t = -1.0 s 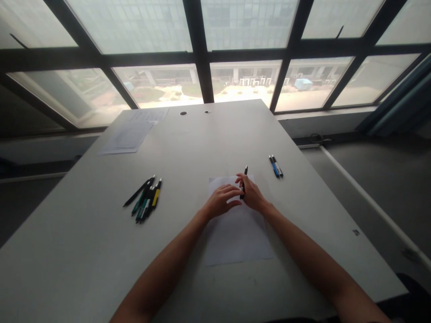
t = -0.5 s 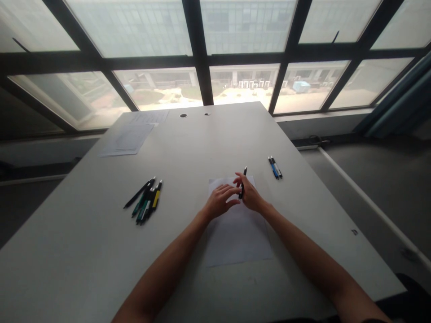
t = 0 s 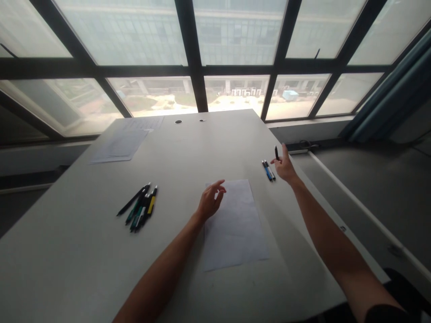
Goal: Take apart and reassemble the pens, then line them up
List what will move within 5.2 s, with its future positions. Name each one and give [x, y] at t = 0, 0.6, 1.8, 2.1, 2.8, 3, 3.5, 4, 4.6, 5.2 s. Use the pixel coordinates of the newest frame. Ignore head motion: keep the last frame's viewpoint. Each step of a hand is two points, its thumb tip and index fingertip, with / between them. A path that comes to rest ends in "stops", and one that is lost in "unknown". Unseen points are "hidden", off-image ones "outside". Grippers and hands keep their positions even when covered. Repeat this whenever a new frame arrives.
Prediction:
black pen: [277, 155] [276, 168] stops
black pen: [132, 201] [132, 201] [136, 199] [128, 186] [237, 181] stops
left hand: [223, 191]/[224, 181] [221, 190]/[221, 179] [140, 196]/[140, 193] [135, 185]/[132, 181] [227, 183]/[223, 180] [223, 184]/[222, 180] [223, 185]/[223, 184] [221, 184]/[219, 181] [222, 184]/[222, 188] [222, 184]/[220, 187]
right hand: [274, 160]/[276, 149] [274, 169]/[276, 167] [271, 176]/[270, 174] [270, 177]/[267, 175] [246, 174]/[243, 180] stops

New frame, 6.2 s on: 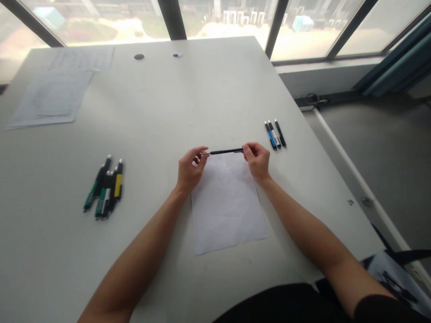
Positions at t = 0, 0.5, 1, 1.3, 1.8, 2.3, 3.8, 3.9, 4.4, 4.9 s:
black pen: [228, 151] [241, 145] [247, 141] [240, 145] [226, 160] [223, 161] stops
thin pen refill: [206, 153] [211, 149] [202, 144] [204, 145] [222, 155] [221, 160] [235, 148] [232, 149] [221, 156] [221, 158]
left hand: [208, 155]/[208, 150] [201, 152]/[203, 151] [194, 149]/[195, 147] [195, 149]/[196, 148] [210, 157]/[211, 155] [215, 161]/[216, 159] [204, 154]/[203, 153] [204, 154]/[203, 154] [210, 158]/[210, 158] [216, 163]/[212, 156]
right hand: [244, 145]/[243, 149] [259, 139]/[256, 144] [263, 140]/[260, 143] [256, 142]/[254, 145] [242, 150]/[239, 151] [227, 163]/[227, 164] [241, 150]/[239, 153] [240, 150]/[238, 154] [233, 157]/[232, 159] [229, 160]/[228, 163]

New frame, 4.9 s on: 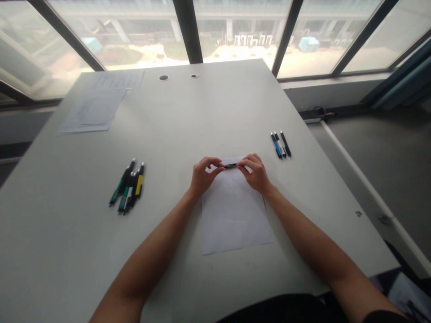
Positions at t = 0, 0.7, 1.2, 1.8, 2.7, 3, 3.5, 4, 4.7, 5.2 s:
black pen: [232, 166] [234, 165] [239, 160] [245, 154] [230, 165] stops
thin pen refill: [230, 164] [229, 164] [217, 153] [217, 155] hidden hidden hidden hidden hidden hidden
left hand: [226, 168]/[223, 162] [223, 165]/[223, 165] [210, 157]/[209, 157] [209, 157]/[209, 158] [223, 165]/[222, 160] [223, 167]/[217, 166] [221, 166]/[218, 157] [220, 163]/[214, 162] [223, 167]/[218, 160] [221, 163]/[218, 167]
right hand: [238, 166]/[237, 169] [242, 163]/[237, 161] [245, 159]/[243, 160] [253, 155]/[248, 156] [240, 164]/[239, 165] [240, 165]/[238, 166] [241, 164]/[239, 166] stops

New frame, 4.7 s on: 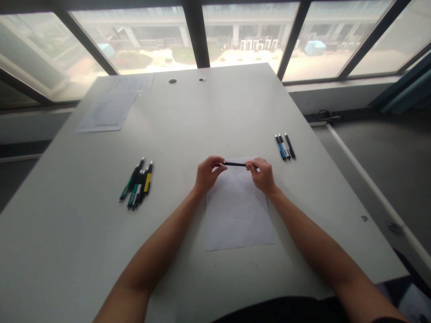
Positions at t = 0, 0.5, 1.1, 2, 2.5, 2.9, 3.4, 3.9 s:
black pen: [237, 164] [237, 164] [237, 165] [238, 165] [253, 161] [266, 168] [253, 161] [248, 165]
left hand: [228, 168]/[223, 160] [226, 163]/[223, 167] [226, 163]/[224, 165] [228, 166]/[225, 166] [233, 172]/[233, 164] [219, 163]/[223, 158] [223, 168]/[228, 166] [223, 169]/[228, 165]
right hand: [247, 164]/[245, 168] [246, 164]/[245, 168] [247, 163]/[246, 168] [247, 164]/[246, 169] [274, 149]/[259, 159] [285, 145]/[267, 156] [238, 159]/[244, 159] [236, 163]/[241, 167]

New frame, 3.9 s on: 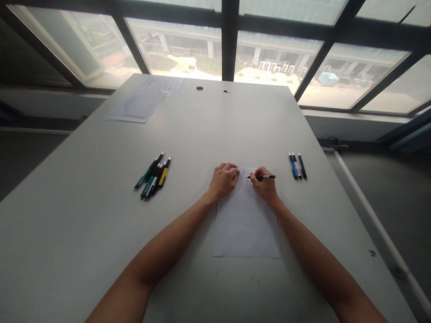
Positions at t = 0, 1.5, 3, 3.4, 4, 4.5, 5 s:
black pen: [262, 177] [291, 160] [288, 167] stops
teal pen with black grip: [149, 172] [149, 172] [134, 176] [229, 179] [249, 173] stops
left hand: [236, 176]/[241, 174] [244, 180]/[248, 171] [141, 177]/[141, 173] [236, 180]/[227, 177] [232, 174]/[230, 172] stops
right hand: [250, 173]/[255, 178] [287, 163]/[293, 154] [274, 182]/[270, 180] [248, 187]/[245, 178] [267, 173]/[263, 170] [267, 174]/[264, 173] [267, 174]/[265, 175]

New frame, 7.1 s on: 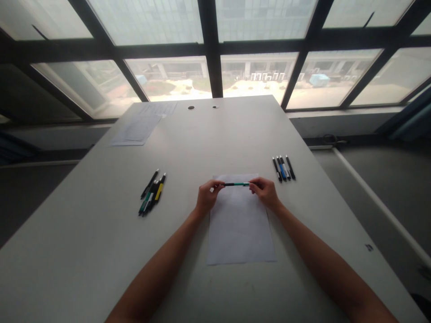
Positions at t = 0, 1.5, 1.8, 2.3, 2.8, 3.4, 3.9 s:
teal pen with black grip: [238, 184] [238, 183] [238, 184] [238, 183] [252, 176] [244, 177] [242, 180]
thin pen refill: hidden hidden hidden hidden [225, 178] [222, 175] [232, 184]
left hand: [224, 185]/[224, 184] [225, 186]/[224, 182] [224, 185]/[223, 191] [225, 186]/[226, 185] [217, 180]/[218, 180] [215, 179]/[217, 181] [226, 185]/[226, 186]
right hand: [249, 184]/[249, 184] [251, 183]/[250, 181] [251, 183]/[250, 181] [251, 183]/[251, 181] [263, 176]/[263, 175] [254, 178]/[254, 177] [251, 182]/[249, 180]

